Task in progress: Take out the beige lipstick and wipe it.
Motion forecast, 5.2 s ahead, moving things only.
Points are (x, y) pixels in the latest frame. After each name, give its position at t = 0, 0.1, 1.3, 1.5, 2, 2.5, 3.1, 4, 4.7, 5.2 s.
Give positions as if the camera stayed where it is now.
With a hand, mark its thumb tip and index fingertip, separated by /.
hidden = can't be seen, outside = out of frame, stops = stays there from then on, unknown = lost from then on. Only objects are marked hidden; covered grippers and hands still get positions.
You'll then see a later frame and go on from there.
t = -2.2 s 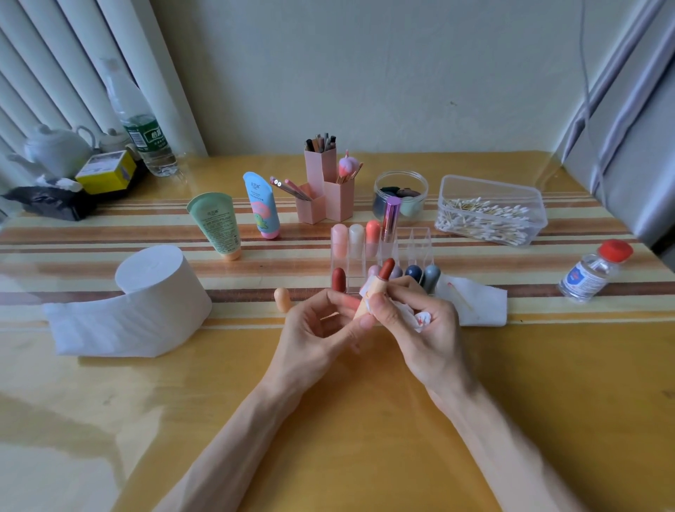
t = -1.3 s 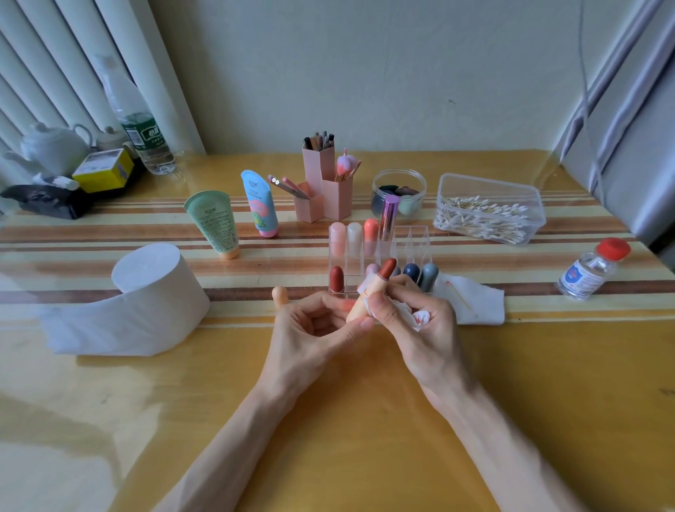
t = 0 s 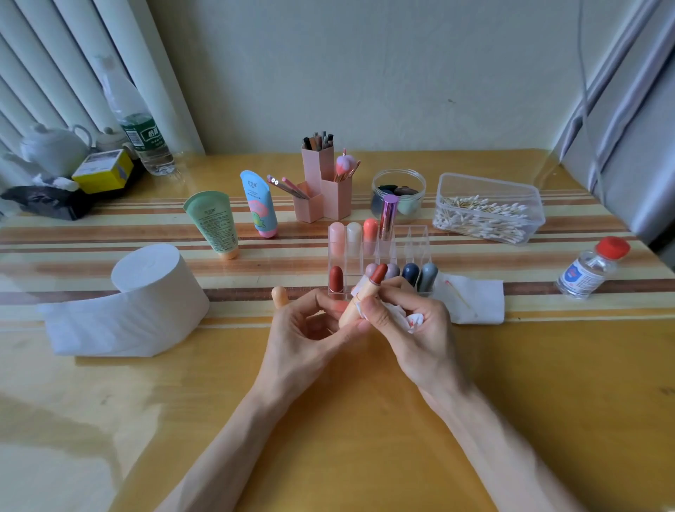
beige lipstick with red tip: (362, 295) (368, 291) (367, 291) (361, 294) (313, 285) (302, 271) (309, 273) stops
beige lipstick cap: (280, 297) (280, 297) (280, 297) (280, 297) (280, 297) (280, 297) (303, 299) (336, 302) (339, 304) (345, 305)
crumpled stained white tissue: (401, 315) (404, 314) (402, 314) (399, 316) (394, 302) (391, 302) (392, 300) (375, 318) (378, 327) (374, 329)
left hand: (361, 324)/(348, 319) (357, 308)/(365, 313) (350, 316)/(360, 318) (360, 325)/(346, 319) (330, 302)/(324, 293) (315, 281)/(305, 280) (322, 293)/(311, 279) (337, 303)/(337, 296) (339, 316)/(342, 296) (340, 302)/(348, 302)
right hand: (366, 298)/(357, 312) (372, 297)/(359, 303) (372, 294)/(359, 301) (364, 298)/(358, 314) (374, 298)/(373, 301) (371, 296)/(370, 303) (373, 295)/(370, 297) (352, 315)/(349, 292) (352, 315)/(342, 301) (354, 312)/(344, 309)

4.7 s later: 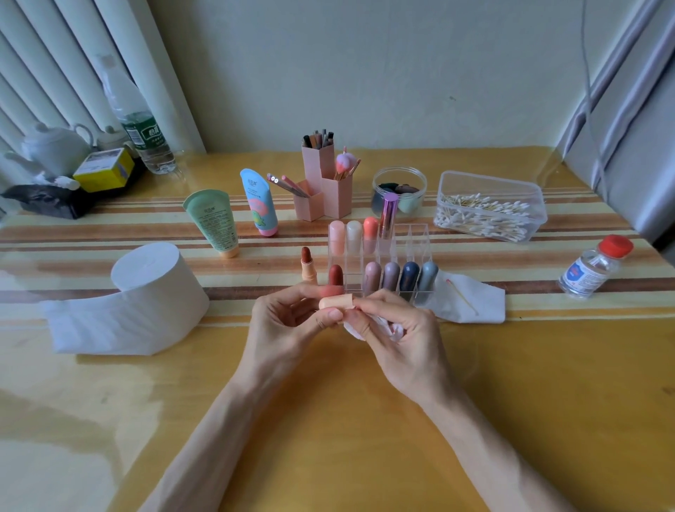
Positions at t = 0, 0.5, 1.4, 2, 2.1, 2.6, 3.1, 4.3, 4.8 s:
left hand: (338, 315)/(341, 295) (339, 301)/(347, 301) (342, 305)/(354, 301) (339, 308)/(342, 298) (341, 308)/(342, 292) (341, 306)/(344, 289) (334, 300)/(350, 302) (337, 302)/(351, 304) (331, 301)/(348, 323)
right hand: (352, 314)/(342, 300) (353, 311)/(344, 308) (361, 309)/(352, 310) (357, 310)/(350, 313) (358, 308)/(351, 311) stops

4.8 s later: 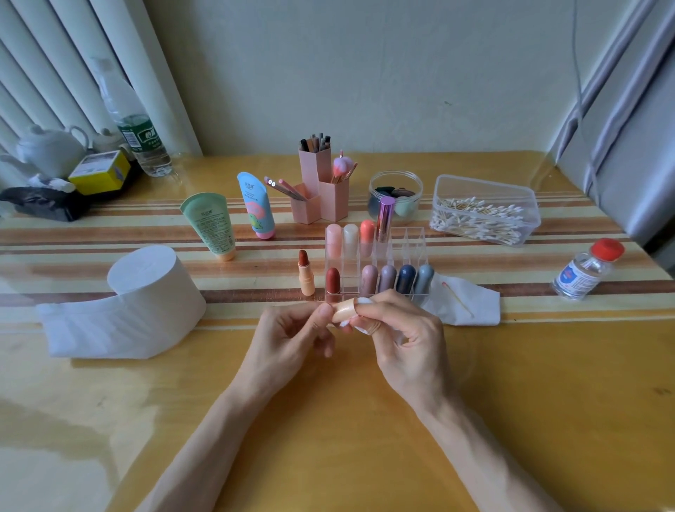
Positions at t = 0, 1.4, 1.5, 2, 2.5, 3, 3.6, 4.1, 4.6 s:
beige lipstick with red tip: (306, 272) (306, 272) (306, 272) (307, 274) (297, 255) (314, 255) (351, 283) (349, 284) (343, 292)
beige lipstick cap: (344, 310) (269, 300) (312, 274) stops
crumpled stained white tissue: (378, 326) (370, 351) (366, 349) (372, 338) stops
wooden cotton swab: (456, 298) (456, 298) (456, 298) (456, 293) (456, 290) (460, 253) (364, 294) (363, 298) (355, 304)
left hand: (329, 304)/(345, 326) (271, 297)/(276, 282) (273, 300)/(273, 277) (315, 297)/(300, 277) (304, 273)/(301, 269) (321, 286)/(325, 279) (352, 312)/(357, 312) (349, 312)/(360, 308) (346, 309)/(356, 310)
right hand: (360, 311)/(351, 311) (332, 342)/(330, 342) (336, 335)/(332, 337) (460, 285)/(464, 276) (460, 300)/(464, 300) (476, 267)/(473, 262) (373, 300)/(371, 303) (369, 304)/(364, 303) (365, 309)/(354, 303)

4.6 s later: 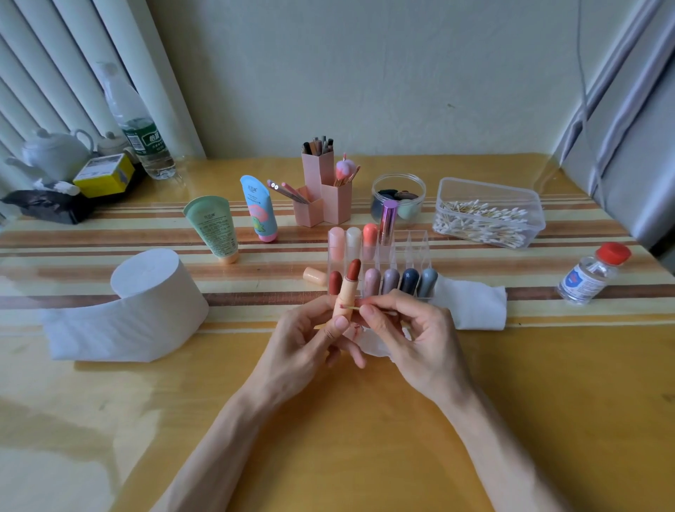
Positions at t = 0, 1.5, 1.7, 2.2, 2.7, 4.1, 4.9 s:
left hand: (348, 313)/(359, 314) (343, 311)/(341, 308) (349, 318)/(351, 307) (347, 313)/(356, 316) (342, 310)/(349, 303) (338, 312)/(346, 297) (341, 308)/(349, 304)

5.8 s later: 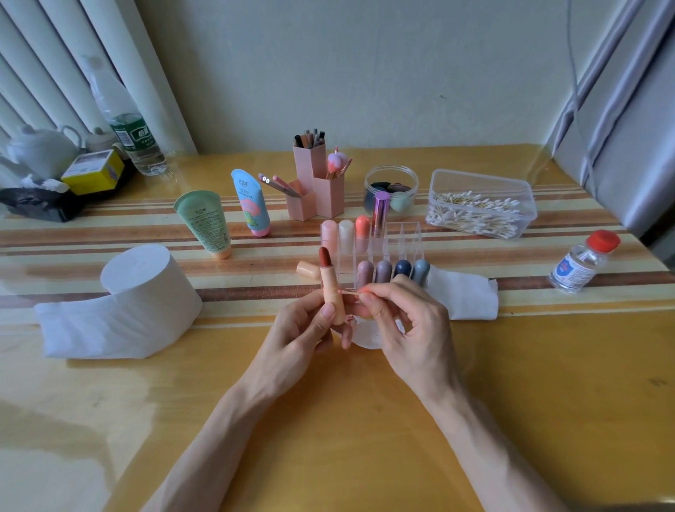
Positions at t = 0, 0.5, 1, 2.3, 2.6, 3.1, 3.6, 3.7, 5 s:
beige lipstick with red tip: (331, 286) (333, 288) (333, 288) (301, 277) stops
beige lipstick cap: (308, 270) (308, 270) (308, 270) (308, 270) (308, 270) (308, 270) (308, 270) (311, 269) (314, 312)
wooden cotton swab: (353, 293) (355, 294) (354, 295) (379, 275) (379, 275) (379, 272) (379, 271) (379, 272) (344, 305)
left hand: (332, 301)/(360, 309) (331, 302)/(358, 314) (334, 301)/(358, 324) (316, 292)/(303, 289) (315, 294)/(307, 287) (284, 309)/(283, 268) (285, 277)/(309, 260) (287, 276)/(307, 261) (327, 322)/(321, 307)
right hand: (367, 294)/(364, 290) (372, 294)/(369, 289) (370, 296)/(367, 290) (394, 282)/(389, 276) (393, 283)/(389, 275) (395, 282)/(393, 274) (397, 282)/(393, 272) (396, 281)/(392, 271) (358, 298)/(354, 296)

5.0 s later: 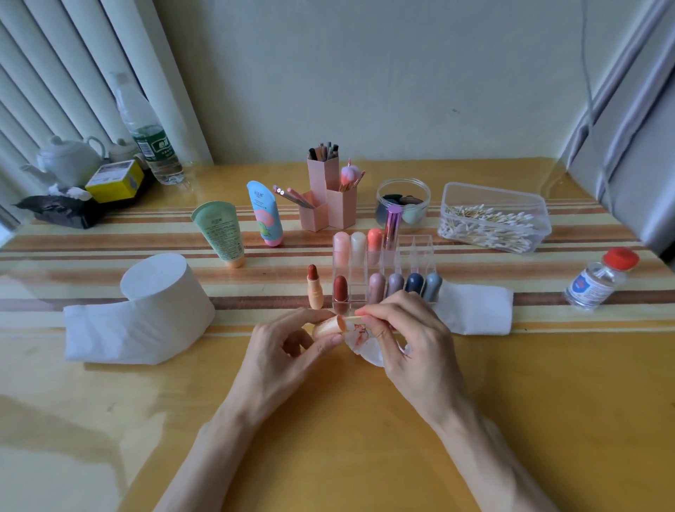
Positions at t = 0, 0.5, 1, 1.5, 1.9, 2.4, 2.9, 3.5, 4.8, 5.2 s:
beige lipstick with red tip: (314, 287) (314, 287) (314, 287) (314, 287) (314, 287) (314, 287) (314, 287) (314, 287) (301, 274) (331, 289)
beige lipstick cap: (330, 326) (315, 325) (314, 323) (321, 330) (320, 329) (320, 328) (375, 327) (348, 307) (266, 300) (284, 305)
wooden cotton swab: (355, 317) (340, 327) (336, 334) (344, 327) (345, 322) (343, 334) (427, 276) (474, 296) (463, 304) (463, 304)
left hand: (338, 334)/(333, 318) (327, 330)/(325, 312) (323, 332)/(323, 310) (333, 340)/(334, 322) (331, 338)/(332, 320) (327, 338)/(325, 318) (380, 341)/(376, 317) (350, 319)/(341, 308) (304, 271)/(306, 273) (322, 281)/(342, 288)
right hand: (370, 311)/(366, 308) (359, 323)/(358, 324) (350, 331)/(350, 336) (360, 319)/(361, 331) (363, 316)/(363, 333) (356, 325)/(353, 343) (447, 279)/(435, 281) (480, 303)/(476, 295) (485, 282)/(476, 267) (352, 311)/(336, 301)

